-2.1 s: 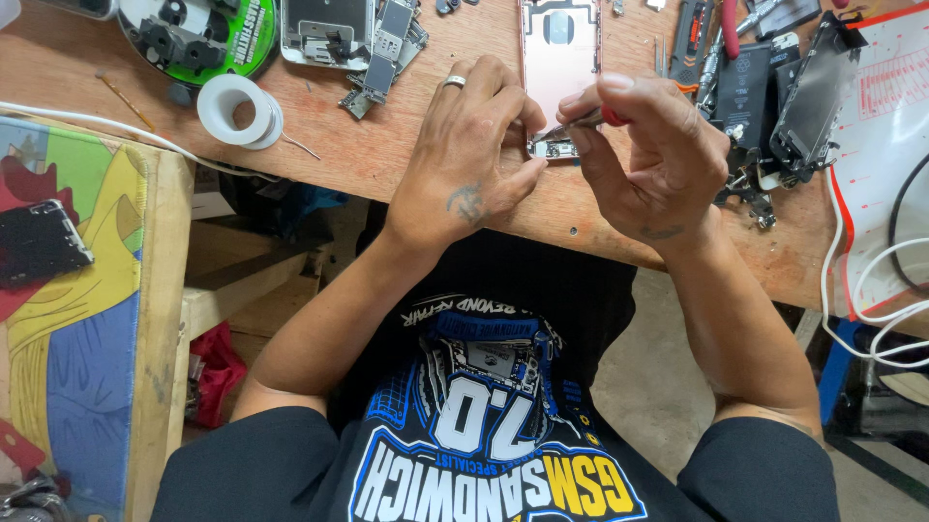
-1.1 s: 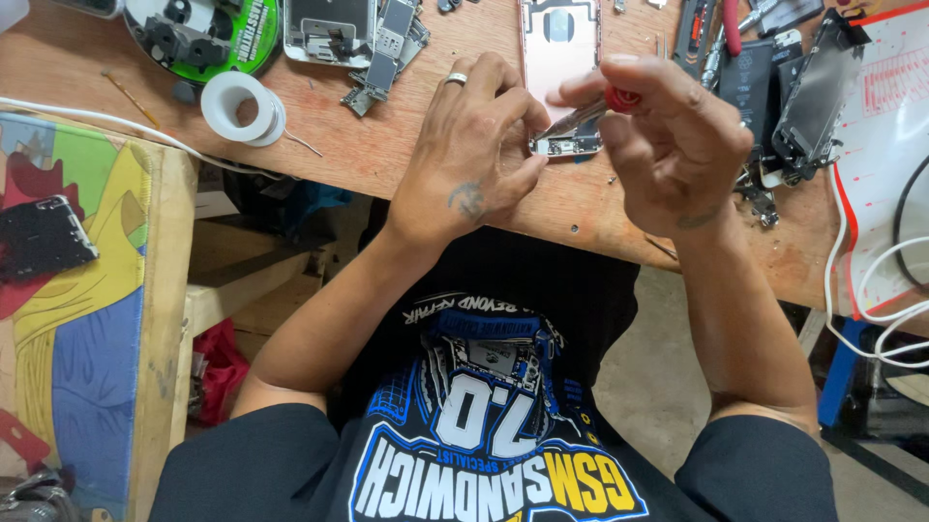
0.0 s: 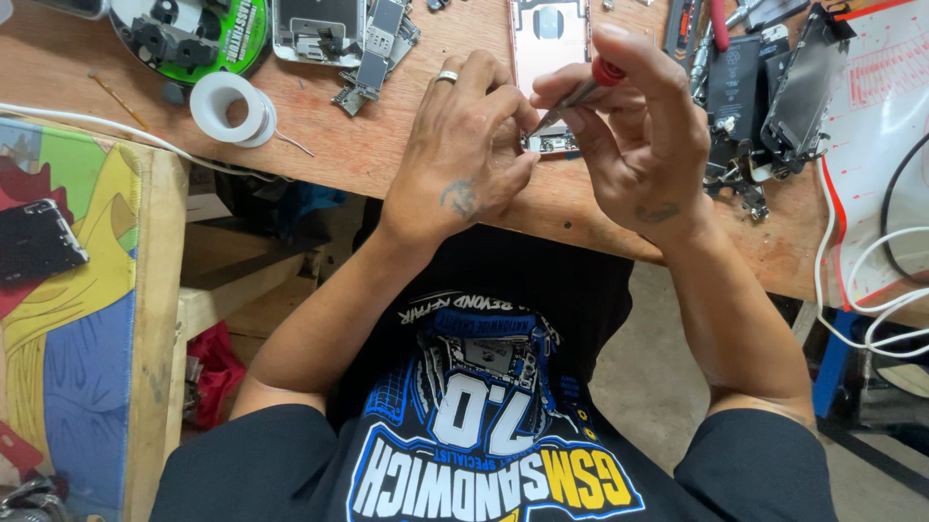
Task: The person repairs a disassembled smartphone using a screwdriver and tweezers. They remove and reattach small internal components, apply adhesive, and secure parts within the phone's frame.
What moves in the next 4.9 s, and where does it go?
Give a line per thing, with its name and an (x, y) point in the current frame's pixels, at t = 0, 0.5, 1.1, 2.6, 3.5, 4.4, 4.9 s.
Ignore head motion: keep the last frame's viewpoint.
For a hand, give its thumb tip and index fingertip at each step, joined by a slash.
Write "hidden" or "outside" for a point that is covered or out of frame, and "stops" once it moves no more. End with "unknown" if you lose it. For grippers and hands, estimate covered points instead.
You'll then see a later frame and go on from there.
red-capped precision screwdriver: (575, 97) (575, 105) (570, 128) (647, 67) (681, 69) (553, 121) (562, 106)
small silver bar-shaped phone component: hidden hidden hidden (587, 76) (646, 72) (628, 75) hidden
left hand: (535, 156)/(530, 124) (534, 149)/(525, 131) (530, 151)/(527, 117) (536, 153)/(521, 100) (500, 115)/(498, 102) (507, 115)/(495, 114) (502, 112)/(493, 107)
right hand: (558, 114)/(604, 40) (587, 126)/(568, 95) (579, 137)/(565, 111) (621, 68)/(618, 75) (680, 83)/(676, 75) (546, 135)/(541, 115) (541, 120)/(552, 113)

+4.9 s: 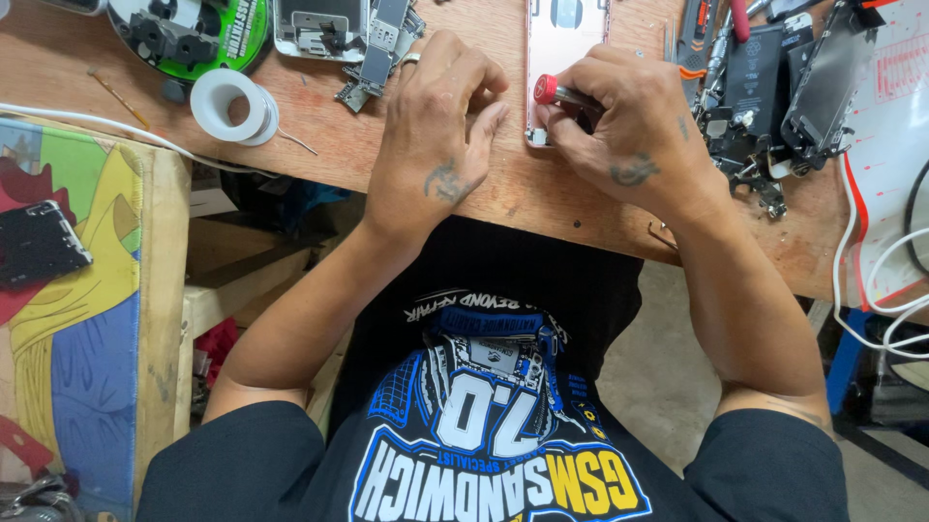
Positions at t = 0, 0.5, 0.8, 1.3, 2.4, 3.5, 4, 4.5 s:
rose gold phone frame: (563, 51) (563, 51) (564, 60) (579, 59) (635, 23) (590, 75) (600, 58) (600, 58)
red-capped precision screwdriver: (568, 96) (639, 44) (633, 46) (658, 36) (742, 66) (624, 99) (571, 103) hidden
left hand: (506, 102)/(497, 97) (499, 95)/(486, 98) (503, 88)/(517, 70) (475, 105)/(525, 59) (487, 93)/(496, 88) (512, 88)/(494, 90) (509, 85)/(501, 87) (511, 93)/(501, 93)
right hand: (546, 110)/(557, 103) (607, 51)/(630, 61) (602, 51)/(625, 67) (602, 48)/(617, 34) (664, 33)/(711, 38) (607, 93)/(596, 80) (589, 91)/(575, 84) unknown

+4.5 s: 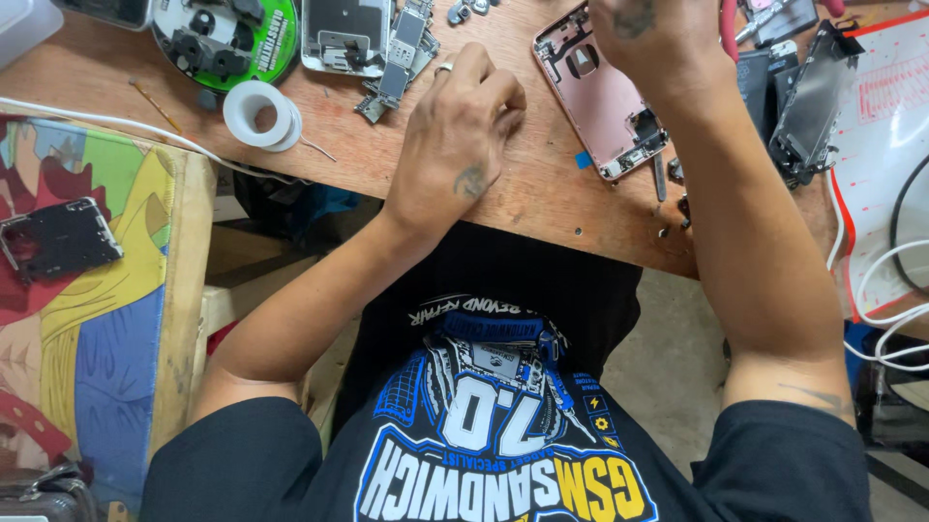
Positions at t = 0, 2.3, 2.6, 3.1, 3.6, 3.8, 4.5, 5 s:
rose gold phone frame: (601, 93) (601, 93) (626, 93) (596, 96) (590, 106) (591, 105) (581, 107) (580, 106)
red-capped precision screwdriver: hidden hidden (668, 71) (635, 81) (699, 122) (690, 150) (654, 174) (654, 173)

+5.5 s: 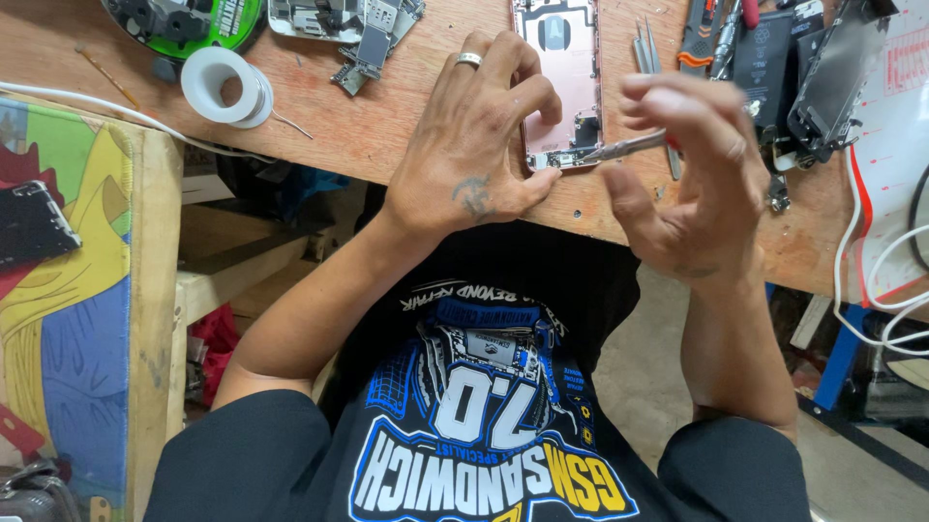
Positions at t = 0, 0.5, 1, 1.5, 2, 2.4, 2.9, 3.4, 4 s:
rose gold phone frame: (562, 74) (562, 74) (558, 71) (560, 70) (552, 73) (557, 77) (576, 71) (553, 58) (548, 49)
red-capped precision screwdriver: (627, 148) (631, 154) (671, 130) (670, 131) (658, 107) (630, 110) (639, 114) (767, 120) (634, 161)
left hand: (550, 180)/(537, 126) (549, 176)/(537, 126) (547, 171)/(536, 133) (546, 168)/(535, 134) (494, 87)/(511, 87) (502, 84)/(520, 48) (555, 79)/(563, 33) (540, 68)/(530, 33) (534, 54)/(523, 24)
right hand: (608, 167)/(662, 100) (618, 164)/(667, 105) (643, 134)/(740, 66) (648, 138)/(742, 63) (639, 99)/(656, 56) (597, 107)/(613, 104) (592, 108)/(607, 75) (746, 108)/(728, 93) (615, 162)/(678, 152)

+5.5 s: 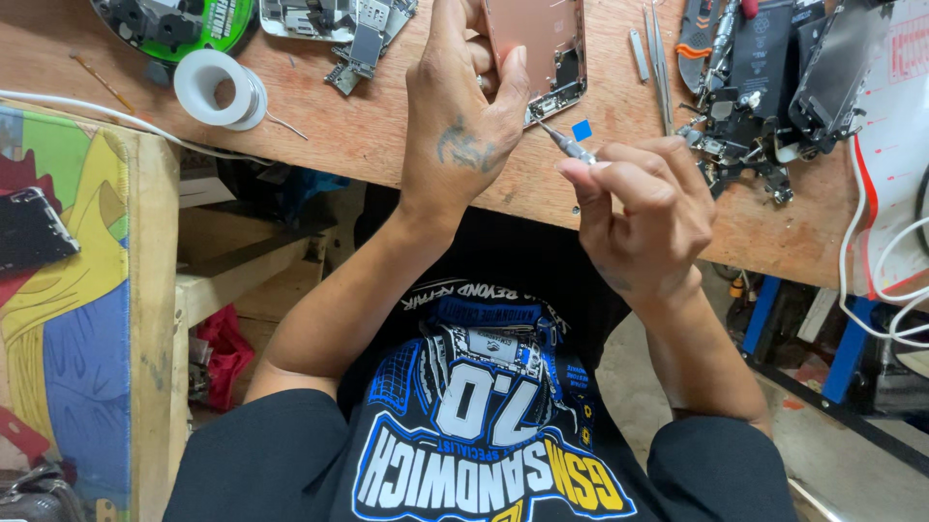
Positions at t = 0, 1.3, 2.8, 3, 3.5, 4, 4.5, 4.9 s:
red-capped precision screwdriver: (576, 151) (607, 156) (611, 153) (608, 157) (607, 156) (608, 157) (603, 156) (576, 147)
right hand: (558, 157)/(614, 152) (586, 146)/(632, 121) (592, 149)/(642, 134) (587, 152)/(635, 136) (591, 152)/(639, 142) (593, 151)/(641, 143) (580, 148)/(626, 142) (558, 152)/(609, 160)

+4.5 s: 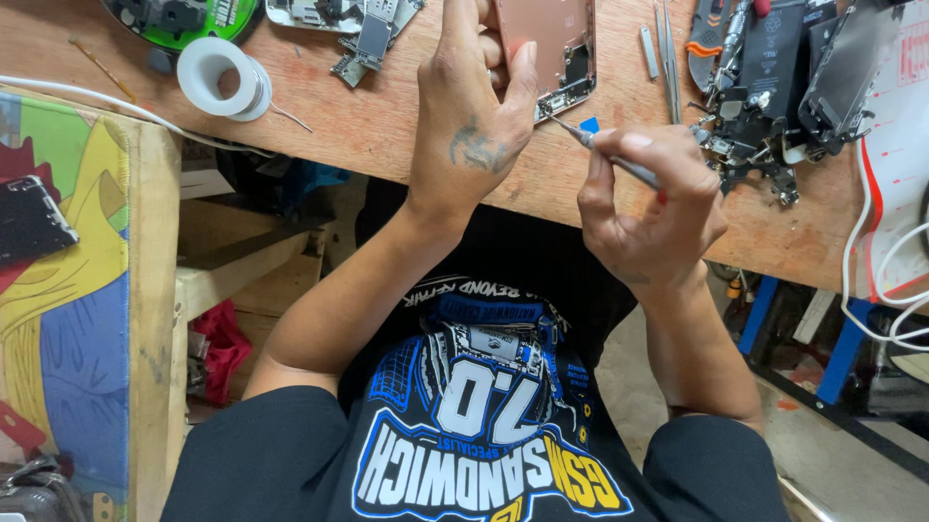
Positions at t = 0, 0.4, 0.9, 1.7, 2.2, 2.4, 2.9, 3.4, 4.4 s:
red-capped precision screwdriver: (615, 157) (589, 147) (614, 152) (622, 149) (638, 138) (622, 149) (656, 148) (652, 146) (644, 132)
right hand: (592, 148)/(641, 142) (570, 151)/(623, 161) (589, 157)/(646, 143) (600, 147)/(662, 105) (607, 146)/(672, 108) (603, 140)/(668, 111) (626, 139)/(678, 122) (622, 137)/(690, 127) (623, 141)/(687, 115)

